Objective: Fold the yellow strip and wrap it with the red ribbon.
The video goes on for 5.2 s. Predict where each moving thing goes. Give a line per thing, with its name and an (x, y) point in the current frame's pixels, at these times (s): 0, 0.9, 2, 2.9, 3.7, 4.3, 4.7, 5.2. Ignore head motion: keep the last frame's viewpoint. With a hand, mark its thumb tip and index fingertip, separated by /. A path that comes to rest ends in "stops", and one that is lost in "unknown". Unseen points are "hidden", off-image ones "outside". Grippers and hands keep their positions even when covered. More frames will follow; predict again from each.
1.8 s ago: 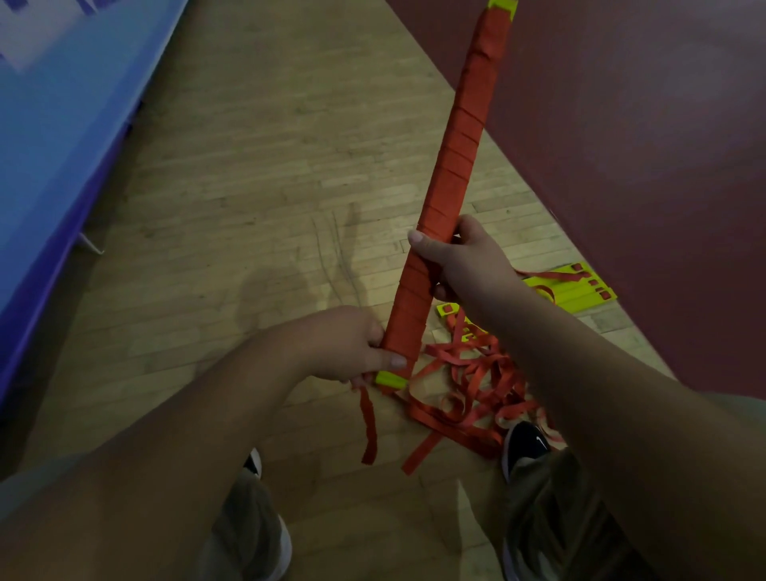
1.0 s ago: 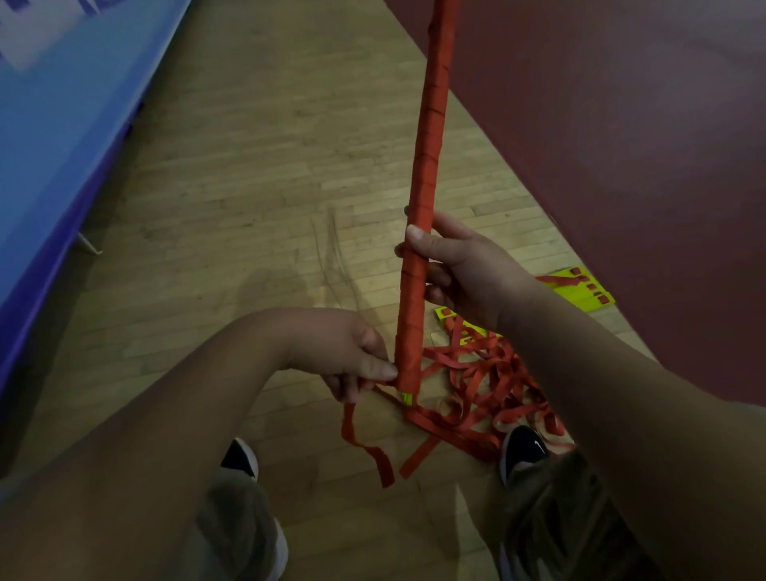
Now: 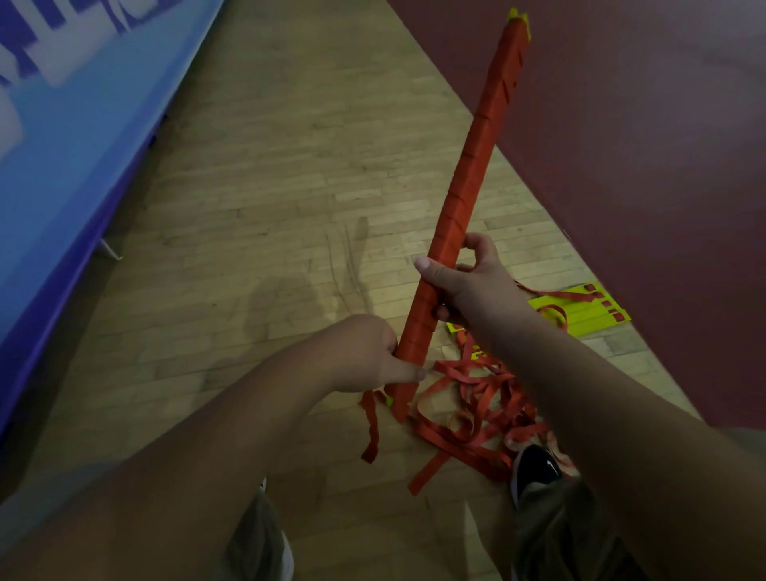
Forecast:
yellow strip bundle wrapped in red ribbon: (457, 216) (434, 241) (429, 232) (437, 257) (430, 243) (421, 250) (416, 245) (432, 255)
left hand: (429, 369)/(394, 378) (413, 386)/(381, 392) (426, 395)/(424, 396) (452, 382)/(406, 392) (413, 382)/(420, 382) (388, 386)/(379, 376) (387, 372)/(373, 365) (412, 382)/(383, 372)
right hand: (415, 256)/(445, 241) (415, 268)/(410, 273) (421, 271)/(414, 271) (412, 276)/(430, 261) (414, 264)/(415, 259) (415, 276)/(406, 268) (410, 271)/(403, 259) (405, 280)/(434, 264)

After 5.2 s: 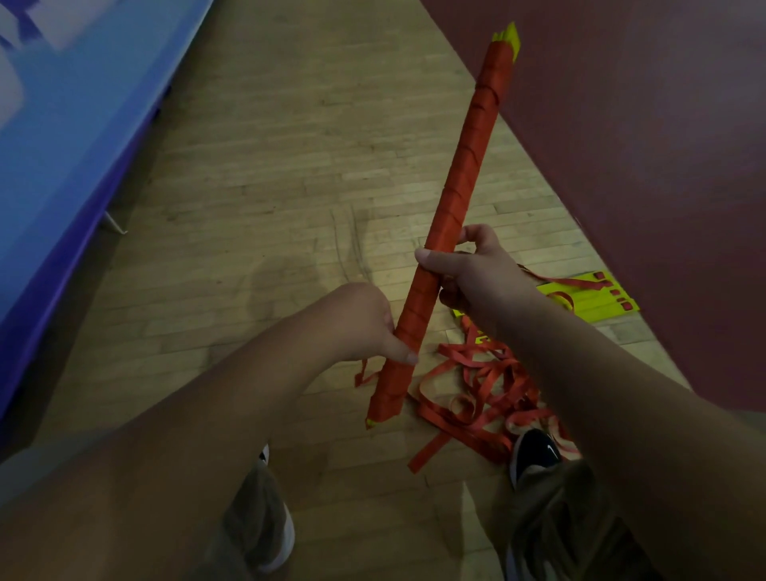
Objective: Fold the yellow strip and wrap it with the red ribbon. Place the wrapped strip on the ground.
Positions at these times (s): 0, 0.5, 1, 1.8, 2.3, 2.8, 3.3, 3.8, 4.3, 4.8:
yellow strip bundle wrapped in red ribbon: (445, 230) (451, 235) (447, 221) (436, 204) (420, 243) (411, 256) (401, 272) (407, 270) (385, 286) (328, 360)
left hand: (420, 359)/(391, 348) (409, 348)/(391, 341) (407, 336)/(399, 329) (408, 349)/(391, 340) (396, 355)/(396, 352) (387, 355)/(374, 365) (375, 356)/(379, 361) (410, 361)/(385, 364) (377, 367)/(362, 366) (334, 382)/(324, 382)
right hand: (416, 256)/(446, 241) (420, 246)/(427, 251) (449, 235)/(411, 228) (406, 255)/(416, 230) (410, 264)/(407, 264) (397, 271)/(402, 268) (391, 265)/(395, 265) (399, 260)/(405, 270) (374, 282)/(385, 288) (361, 352)/(363, 359)

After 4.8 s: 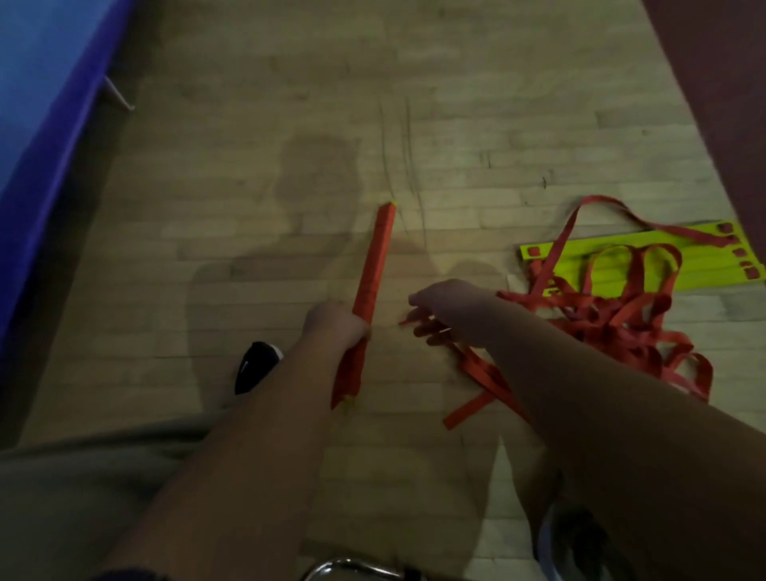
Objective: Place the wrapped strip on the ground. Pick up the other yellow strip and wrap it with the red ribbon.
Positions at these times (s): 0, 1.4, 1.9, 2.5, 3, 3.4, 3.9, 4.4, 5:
yellow strip bundle wrapped in red ribbon: (367, 300) (390, 256) stops
stack of yellow plastic strips: (638, 264) (638, 264) (638, 264) (632, 269) (629, 274) (616, 273) (611, 271) stops
long tangled red ribbon: (598, 329) (598, 329) (583, 326) (612, 337) (609, 324) stops
left hand: (373, 330)/(360, 327) (464, 306)/(460, 313) (519, 280)/(519, 282) (542, 271)/(544, 261) (536, 274)/(539, 264) (550, 285)/(534, 265) (544, 283)/(516, 268) (543, 288)/(521, 266) (544, 295)/(529, 290)
right hand: (412, 300)/(412, 308) (534, 306)/(534, 313) (558, 300)/(554, 270) (589, 317)/(589, 317) (585, 310)/(584, 312) (581, 310)/(581, 304) (570, 309)/(572, 295) (584, 313)/(585, 296) (582, 308)/(583, 301)

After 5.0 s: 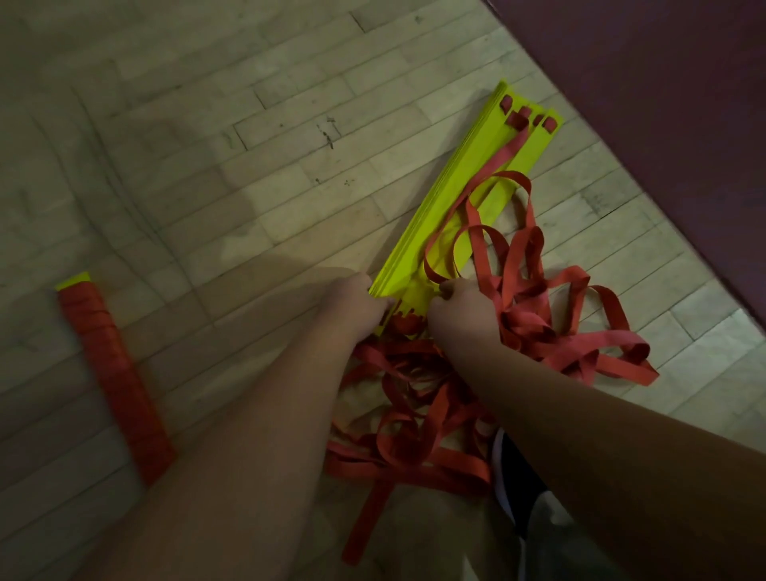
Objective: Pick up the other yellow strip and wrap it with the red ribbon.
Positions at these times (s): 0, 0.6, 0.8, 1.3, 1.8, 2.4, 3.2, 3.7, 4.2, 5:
stack of yellow plastic strips: (460, 210) (387, 245) (336, 245) (214, 339) outside hidden hidden hidden hidden hidden
left hand: (394, 300)/(374, 302) (325, 342)/(300, 344) (284, 357)/(253, 365) (203, 484)/(172, 506) outside unknown
right hand: (442, 303)/(442, 285) (376, 305)/(381, 334) (300, 294)/(329, 328) (147, 394)/(204, 388) outside unknown

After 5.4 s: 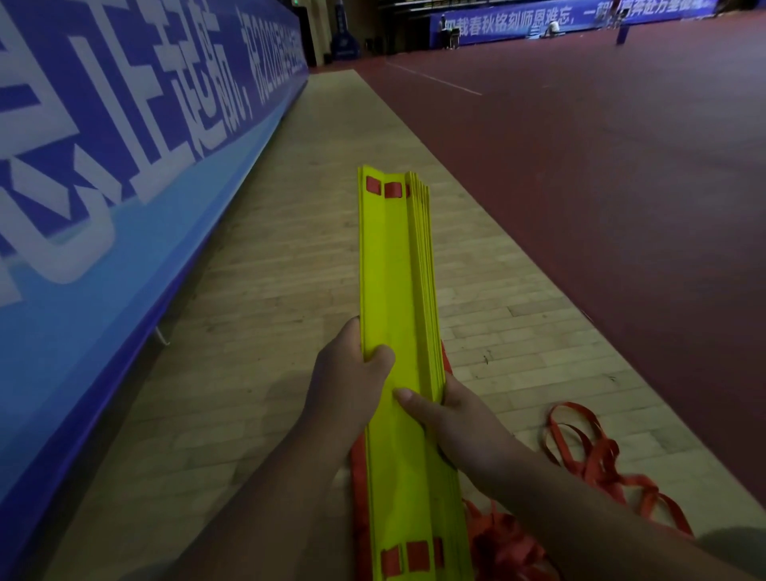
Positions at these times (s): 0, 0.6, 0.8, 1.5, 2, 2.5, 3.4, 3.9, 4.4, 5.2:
stack of yellow plastic strips: (403, 365) (394, 365) (398, 372) (406, 359) (400, 349) (416, 370) (429, 387) (435, 387) (444, 388) (447, 392)
left hand: (382, 343)/(389, 335) (381, 321)/(383, 323) (375, 330)/(379, 331) (400, 329)/(392, 323) (406, 344)/(406, 330) (419, 336)/(413, 338) (422, 316)/(413, 334) (420, 314)/(417, 311) (426, 315)/(422, 311) (436, 317)/(419, 339)
right hand: (403, 388)/(399, 365) (396, 392)/(397, 366) (393, 396)/(398, 365) (405, 392)/(397, 379) (400, 407)/(399, 383) (418, 440)/(417, 409) (419, 422)/(435, 414) (426, 412)/(429, 420) (435, 383)/(434, 399) (435, 397)/(440, 415)

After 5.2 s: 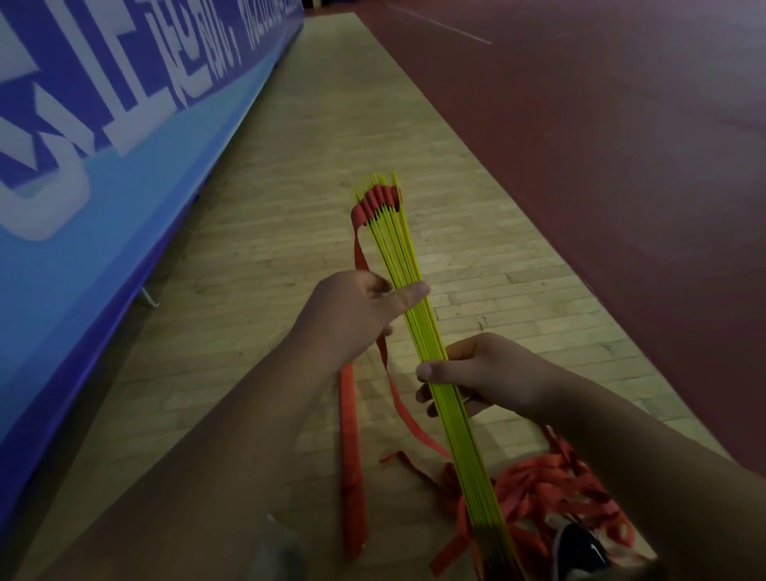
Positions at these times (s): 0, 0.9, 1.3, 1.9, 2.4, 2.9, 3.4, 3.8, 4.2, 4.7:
stack of yellow plastic strips: (433, 362) (414, 387) (423, 395) (433, 389) (439, 374) (455, 356) (460, 338) (459, 332) (476, 334) (533, 335)
left hand: (424, 280)/(405, 304) (360, 250)/(335, 209) (364, 249)/(346, 208) (342, 236)/(289, 247) (425, 306)/(395, 321) (445, 286)/(431, 291) (455, 281)/(450, 276) (446, 263)/(443, 265) (435, 277)/(435, 302) (494, 469)/(501, 450)
right hand: (420, 367)/(426, 385) (412, 404)/(410, 413) (414, 406)/(429, 410) (422, 387)/(429, 405) (425, 371)/(429, 388) (438, 356)/(440, 370) (450, 347)/(448, 350) (457, 356)/(453, 356) (465, 337)/(464, 343) (519, 313)/(518, 326)

